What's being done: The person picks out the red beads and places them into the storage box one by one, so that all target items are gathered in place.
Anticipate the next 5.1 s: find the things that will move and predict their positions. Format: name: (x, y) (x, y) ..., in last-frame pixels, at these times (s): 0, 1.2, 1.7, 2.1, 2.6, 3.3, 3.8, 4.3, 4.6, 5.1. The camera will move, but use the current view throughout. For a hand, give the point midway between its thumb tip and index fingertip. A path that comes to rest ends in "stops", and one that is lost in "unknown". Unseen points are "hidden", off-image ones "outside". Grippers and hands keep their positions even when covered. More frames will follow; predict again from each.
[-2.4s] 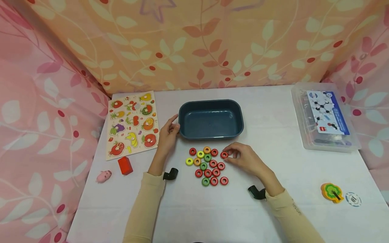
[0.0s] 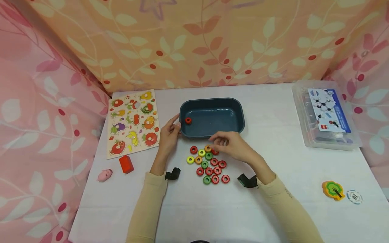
red ring bead: (215, 151) (215, 133) (204, 122) (195, 117) stops
red ring bead: (222, 164) (222, 164) (222, 164) (222, 164) (222, 164) (222, 164) (222, 163) (217, 139) (211, 126) (201, 121)
right hand: (210, 145) (213, 135) (202, 122) (196, 117) (200, 126) (221, 164) (221, 166) (215, 142) (210, 128) (200, 122)

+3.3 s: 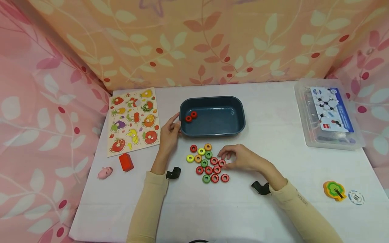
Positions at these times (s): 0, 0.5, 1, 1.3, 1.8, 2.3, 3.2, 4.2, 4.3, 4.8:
red ring bead: (222, 163) (222, 162) (217, 138) (211, 125) (201, 120) (196, 119) stops
red ring bead: (214, 161) (214, 161) (214, 161) (214, 161) (214, 161) (214, 161) (214, 161) (214, 160) (214, 156) (207, 121)
right hand: (220, 163) (221, 165) (215, 141) (210, 127) (200, 121) (201, 119) (212, 159) (213, 163) (213, 158) (206, 123)

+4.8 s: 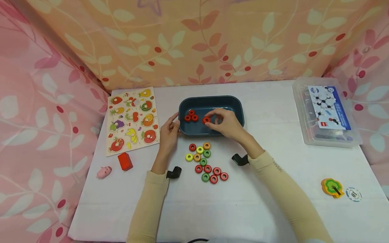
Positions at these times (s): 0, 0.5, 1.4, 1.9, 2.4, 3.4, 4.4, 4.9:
red ring bead: (206, 120) (203, 112) stops
red ring bead: (224, 176) (224, 176) (224, 176) (224, 176) (224, 176) (222, 128) (207, 115) (204, 115)
right hand: (205, 121) (200, 112) (202, 115) (208, 143) (219, 175) (220, 132) (205, 116) (207, 117)

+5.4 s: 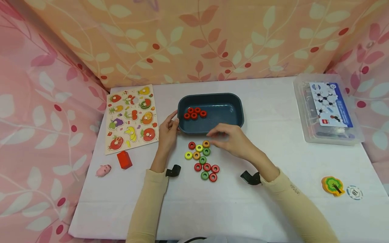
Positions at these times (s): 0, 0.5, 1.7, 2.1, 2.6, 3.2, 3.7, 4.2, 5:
red ring bead: (215, 169) (215, 168) (216, 117) (212, 113) stops
red ring bead: (213, 177) (213, 177) (213, 177) (213, 177) (213, 177) (213, 177) (213, 177) (213, 177) (218, 121)
right hand: (208, 141) (213, 171) (214, 119) (211, 114) (210, 114) (216, 123) (215, 171) (212, 181) (216, 124)

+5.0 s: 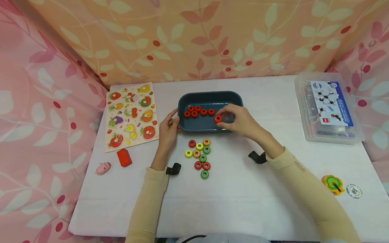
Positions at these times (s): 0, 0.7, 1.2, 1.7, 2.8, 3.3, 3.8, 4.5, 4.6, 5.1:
red ring bead: (206, 165) (206, 165) (206, 165) (206, 165) (212, 142) (220, 106) (218, 104) (213, 105) stops
right hand: (217, 122) (216, 113) (211, 117) (205, 164) (211, 144) (218, 107) (217, 104) (206, 114) (201, 122) (193, 159)

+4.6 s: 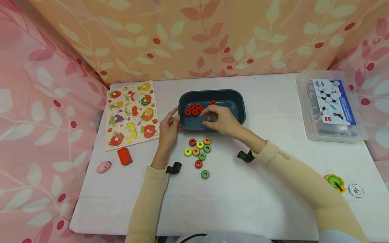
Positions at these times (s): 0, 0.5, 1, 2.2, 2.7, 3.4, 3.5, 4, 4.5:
red ring bead: (198, 164) (198, 164) (198, 165) (212, 117) stops
right hand: (201, 121) (194, 158) (197, 168) (210, 117) (208, 119) (184, 148) (186, 147) (189, 145) (189, 140)

